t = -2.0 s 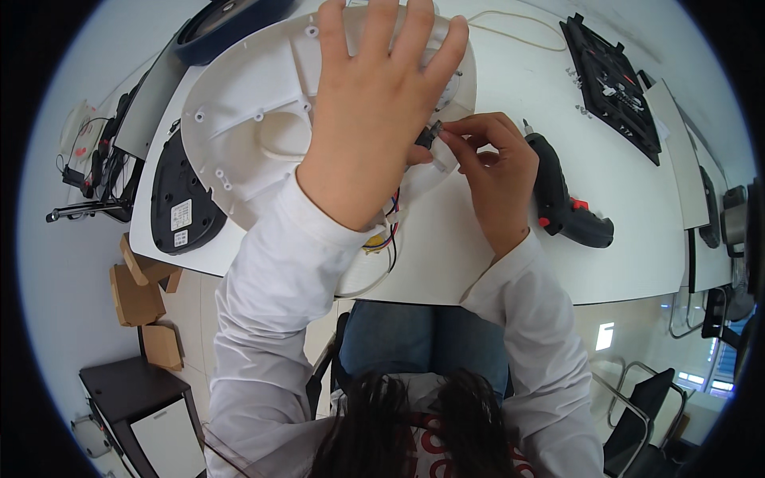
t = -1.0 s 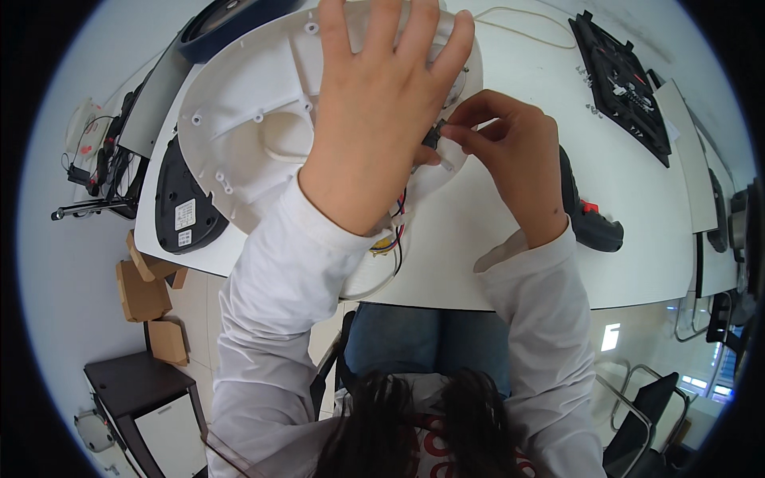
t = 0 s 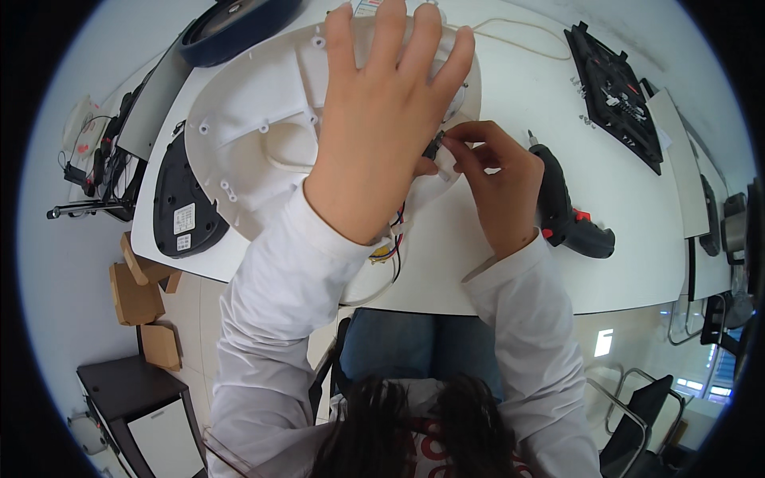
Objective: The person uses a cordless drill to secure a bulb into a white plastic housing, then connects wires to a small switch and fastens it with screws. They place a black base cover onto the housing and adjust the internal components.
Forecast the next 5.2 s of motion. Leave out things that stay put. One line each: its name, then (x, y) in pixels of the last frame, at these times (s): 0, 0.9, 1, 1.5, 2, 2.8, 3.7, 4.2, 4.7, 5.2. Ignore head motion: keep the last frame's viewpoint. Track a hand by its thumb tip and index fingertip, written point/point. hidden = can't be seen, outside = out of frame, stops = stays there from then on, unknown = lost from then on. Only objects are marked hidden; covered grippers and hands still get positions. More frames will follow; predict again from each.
small metal screw: (441, 137) (489, 160) (473, 167) (443, 175) (456, 161) (434, 135) stops
left hand: (419, 120)/(460, 27) (409, 160)/(465, 37) stops
right hand: (450, 143)/(456, 138) (494, 169)/(498, 159) (479, 176)/(481, 163) (452, 187)/(451, 178) (462, 172)/(462, 163) (443, 144)/(446, 138) (438, 139)/(444, 133) (441, 141)/(447, 135) stops

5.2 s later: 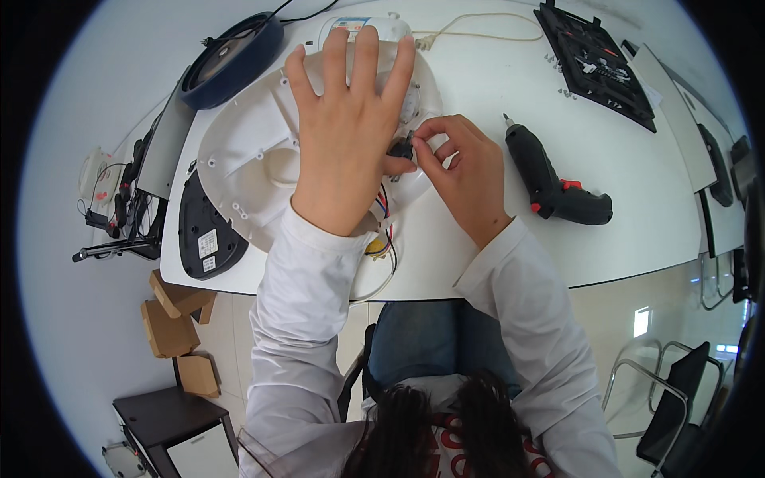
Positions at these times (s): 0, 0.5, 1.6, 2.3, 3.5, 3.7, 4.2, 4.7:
black and red cordless drill: (544, 182) (544, 182) (544, 182) (545, 181) (509, 189) (518, 193) (546, 196) (536, 204)
right hand: (417, 144)/(424, 139) (418, 146)/(426, 139) (423, 145)/(428, 139) (579, 224)/(565, 170) (501, 231)/(506, 204) (507, 235)/(511, 209) (552, 233)/(561, 208) (548, 240)/(553, 187)

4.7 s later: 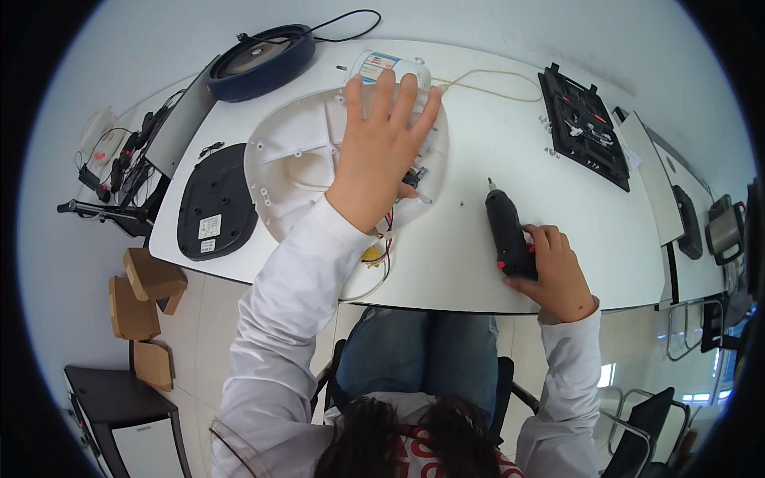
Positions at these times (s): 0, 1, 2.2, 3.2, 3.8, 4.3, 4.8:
black oval base cover: (219, 202) (219, 202) (219, 202) (223, 205) (211, 193) (122, 200) (357, 214)
left hand: (402, 186)/(438, 92) (401, 185)/(439, 92) (205, 201)/(193, 174) (206, 231)/(170, 235) (174, 209)/(163, 208) (56, 273)/(66, 238) (240, 204)/(230, 187)
right hand: (518, 273)/(527, 228) (421, 178)/(426, 162) (420, 178)/(425, 163) (425, 180)/(428, 165) (423, 175)/(425, 160) (414, 180)/(417, 165) (425, 184)/(421, 166)

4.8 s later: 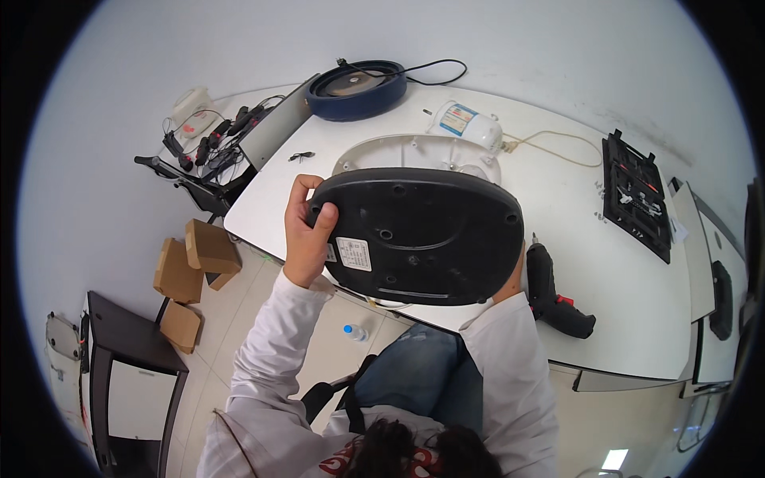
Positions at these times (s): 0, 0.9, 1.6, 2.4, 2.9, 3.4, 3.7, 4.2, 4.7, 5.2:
black oval base cover: (415, 235) (415, 221) (414, 297) (417, 313) (411, 219) (410, 220) (413, 211) (412, 214) (378, 337) (403, 366)
left hand: (328, 205)/(319, 192) (368, 191)/(326, 171) (376, 306)/(299, 283) (312, 330)/(304, 317) (389, 213)/(319, 172) (386, 210)/(320, 173) (391, 192)/(325, 157) (392, 189)/(327, 154) (278, 228)/(320, 237) (369, 254)/(387, 234)

